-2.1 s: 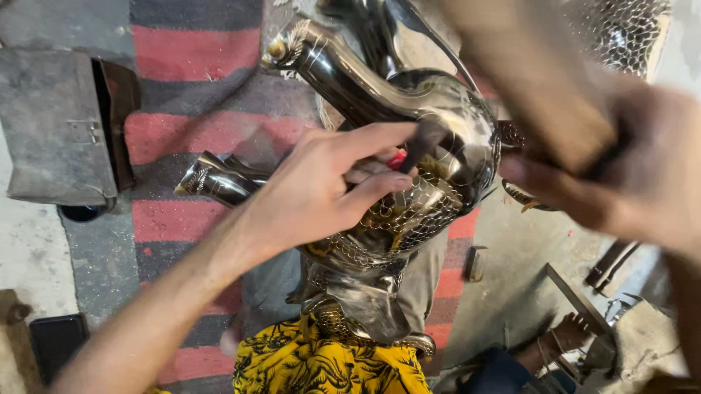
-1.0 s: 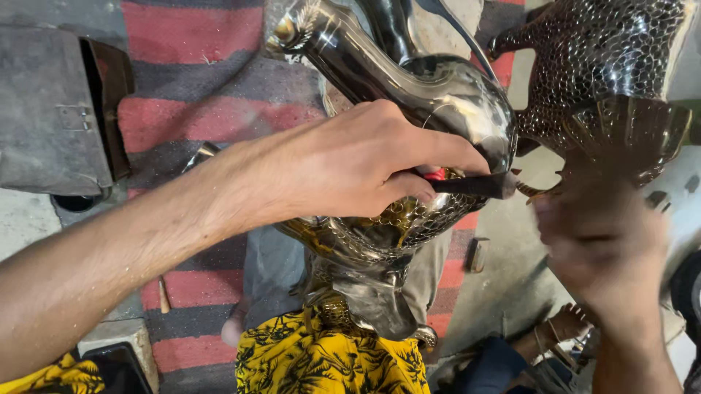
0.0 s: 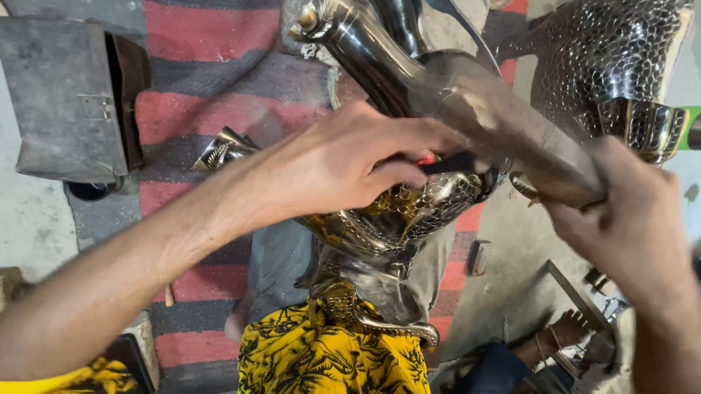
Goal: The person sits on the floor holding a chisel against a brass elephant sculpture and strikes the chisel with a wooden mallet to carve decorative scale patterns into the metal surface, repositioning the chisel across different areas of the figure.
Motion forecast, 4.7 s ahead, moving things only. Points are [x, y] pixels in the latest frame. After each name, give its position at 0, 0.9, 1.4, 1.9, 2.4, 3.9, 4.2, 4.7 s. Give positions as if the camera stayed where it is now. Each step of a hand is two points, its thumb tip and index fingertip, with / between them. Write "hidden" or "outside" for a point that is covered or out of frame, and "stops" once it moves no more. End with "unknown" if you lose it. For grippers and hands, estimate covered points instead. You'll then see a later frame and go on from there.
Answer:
metal chisel with red band: [449, 164] [345, 152] [417, 129] [416, 152] [437, 167] [288, 119] [324, 98] [348, 107]
wooden mallet stick: [515, 137] [390, 93] [591, 45] [471, 101] [525, 137] outside [655, 154] outside
left hand: [423, 177]/[463, 135] [367, 171]/[343, 140] [405, 166]/[417, 115] [403, 177]/[410, 138] [412, 179]/[445, 155] [313, 137]/[292, 101] [337, 116]/[324, 76] [370, 130]/[343, 82]
right hand: [553, 181]/[572, 178] [481, 96]/[466, 53] [535, 119]/[535, 85] [553, 151]/[572, 106] [536, 176]/[568, 152] [678, 296]/[608, 308] outside/[686, 350] [556, 82]/[589, 56]

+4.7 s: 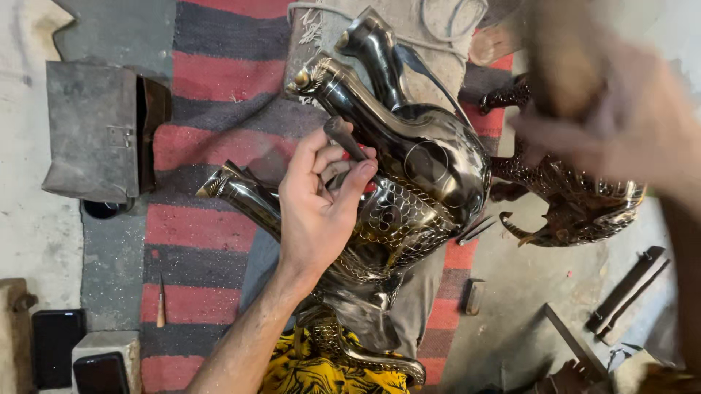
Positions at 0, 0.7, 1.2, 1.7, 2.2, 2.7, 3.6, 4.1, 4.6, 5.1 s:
metal chisel with red band: [349, 146] [370, 133] [406, 137] [435, 156] [444, 179] [402, 130] [399, 130] [371, 128] [344, 150] [345, 161]
wooden mallet stick: [564, 60] [446, 38] [556, 68] [565, 116] [500, 151] [576, 88] [429, 73] [396, 54] [387, 53] [364, 92]
left hand: [368, 166]/[347, 125] [386, 161]/[371, 118] [401, 161]/[404, 116] [418, 180]/[441, 137] [427, 189]/[457, 155] [398, 161]/[403, 116] [394, 157]/[398, 114] [378, 157]/[373, 120] [364, 166]/[345, 135] [362, 171]/[341, 145]
right hand: [533, 133]/[560, 113] [481, 93]/[500, 72] [505, 102]/[531, 81] [526, 174]/[549, 163] [516, 203]/[541, 195] [546, 147]/[562, 123] [509, 122]/[513, 86] [483, 104]/[477, 61] [458, 84]/[459, 70] [467, 65]/[475, 60]

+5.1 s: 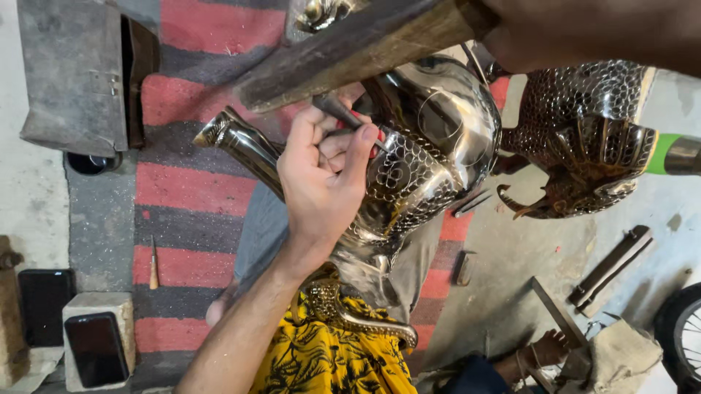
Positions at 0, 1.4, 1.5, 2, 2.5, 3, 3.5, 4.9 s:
metal chisel with red band: [347, 118] [370, 102] [368, 103] [401, 109] [430, 128] [449, 180] [449, 214] [397, 124]
wooden mallet stick: [367, 49] [489, 17] [402, 16] [552, 20] [542, 121] [529, 174] [584, 301] [544, 41]
left hand: [365, 130]/[344, 101] [383, 136]/[370, 84] [383, 137]/[366, 87] [399, 143]/[405, 89] [405, 158]/[425, 107] [425, 186]/[477, 166] [412, 198]/[469, 210] [394, 155]/[399, 103]
right hand: [479, 23]/[487, 18] [499, 68]/[496, 22] [505, 74]/[499, 27] [515, 86]/[504, 26] [549, 159]/[562, 143] [532, 213]/[549, 211] [517, 233]/[527, 248] [537, 117]/[553, 75]

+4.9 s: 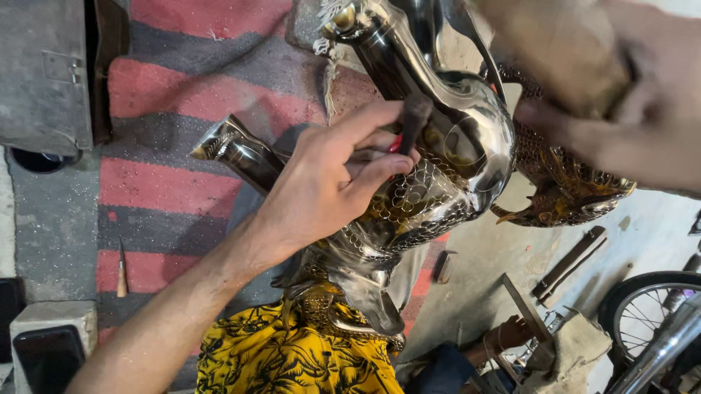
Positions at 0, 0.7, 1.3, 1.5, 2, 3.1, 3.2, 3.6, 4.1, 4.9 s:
metal chisel with red band: [410, 129] [406, 133] [449, 164] [459, 186] [454, 230] [443, 146] [437, 146] [420, 133] [366, 137] [355, 147]
wooden mallet stick: [559, 49] [510, 45] [595, 99] [589, 159] [614, 316] [592, 95] [552, 122] [571, 46] [381, 61] [589, 15]
left hand: [404, 162]/[414, 107] [401, 169]/[400, 120] [430, 188]/[460, 143] [432, 199]/[480, 167] [425, 223]/[479, 223] [414, 173]/[446, 124] [417, 168]/[447, 120] [408, 164]/[421, 116] [380, 163]/[369, 132] [375, 171]/[361, 137]
right hand: [543, 128]/[563, 85] [508, 85]/[536, 38] [568, 178]/[584, 156] [554, 210]/[576, 205] [522, 238]/[541, 239] [575, 171]/[592, 149] [565, 155]/[586, 147] [548, 129]/[571, 80] [499, 95]/[495, 47] [525, 97]/[505, 60]

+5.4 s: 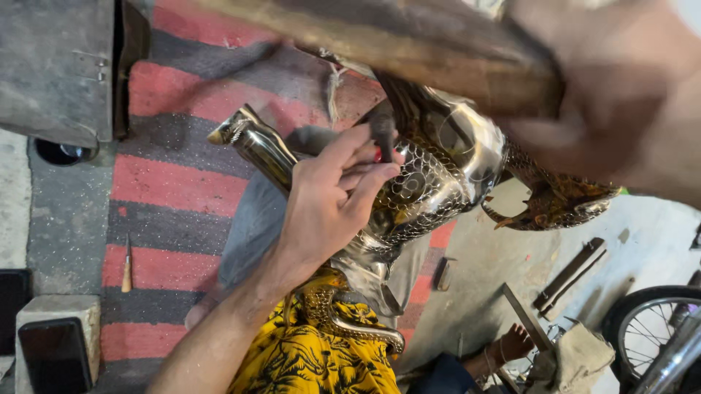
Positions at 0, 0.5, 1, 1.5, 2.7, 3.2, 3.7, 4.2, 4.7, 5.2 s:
metal chisel with red band: [384, 137] [424, 153] [427, 184] [447, 237] [388, 127] [413, 144] [401, 153] [385, 141] [378, 140] [465, 150]
wooden mallet stick: [405, 44] [501, 116] [496, 194] [544, 278] hidden [640, 167] [424, 98] [399, 67] [475, 40] [590, 210]
left hand: [385, 166]/[385, 131] [407, 180]/[420, 138] [424, 202]/[466, 184] [409, 213]/[469, 234] [390, 163]/[395, 116] [399, 172]/[420, 123] [390, 174]/[394, 136] [383, 174]/[385, 136] [382, 165]/[377, 130] [442, 182]/[475, 135]
right hand: [551, 123]/[518, 78] [549, 166]/[566, 111] [521, 218]/[542, 214] [512, 246]/[528, 251] [537, 288]/[534, 274] [580, 187]/[583, 207] [539, 142]/[526, 102] [544, 133]/[504, 105] [516, 103]/[508, 54] [500, 235]/[528, 220]

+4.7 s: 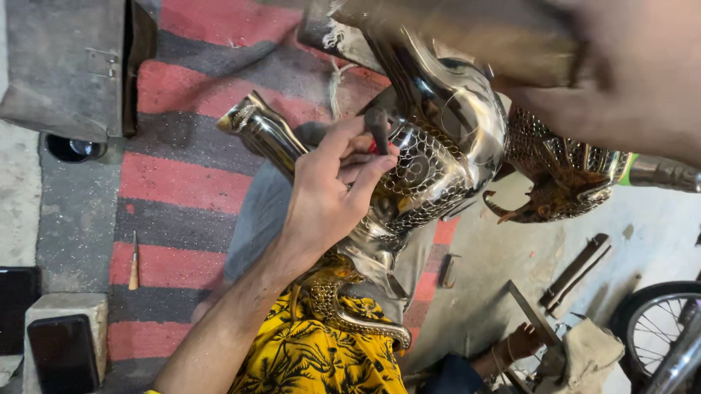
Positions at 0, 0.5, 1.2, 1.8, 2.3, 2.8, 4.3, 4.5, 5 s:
metal chisel with red band: [379, 134] [465, 140] [484, 226] [485, 214] [468, 243] [416, 144] [455, 179] [467, 201] [455, 249]
wooden mallet stick: [471, 33] [591, 200] [600, 301] [600, 243] [601, 342] [584, 231] [626, 188] [603, 241] [574, 341]
left hand: [383, 158]/[377, 124] [443, 172]/[474, 124] [441, 226]/[503, 218] [439, 213]/[497, 200] [441, 207]/[474, 231] [412, 177]/[419, 128] [432, 192]/[473, 159] [427, 194]/[484, 189] [433, 211]/[475, 246]
right hand: [513, 92]/[504, 45] [502, 228]/[529, 213] [548, 268]/[587, 268] [531, 254]/[563, 245] [520, 262]/[528, 267] [539, 245]/[561, 222] [558, 204]/[566, 204] [531, 217]/[542, 219] [488, 249]/[503, 260]

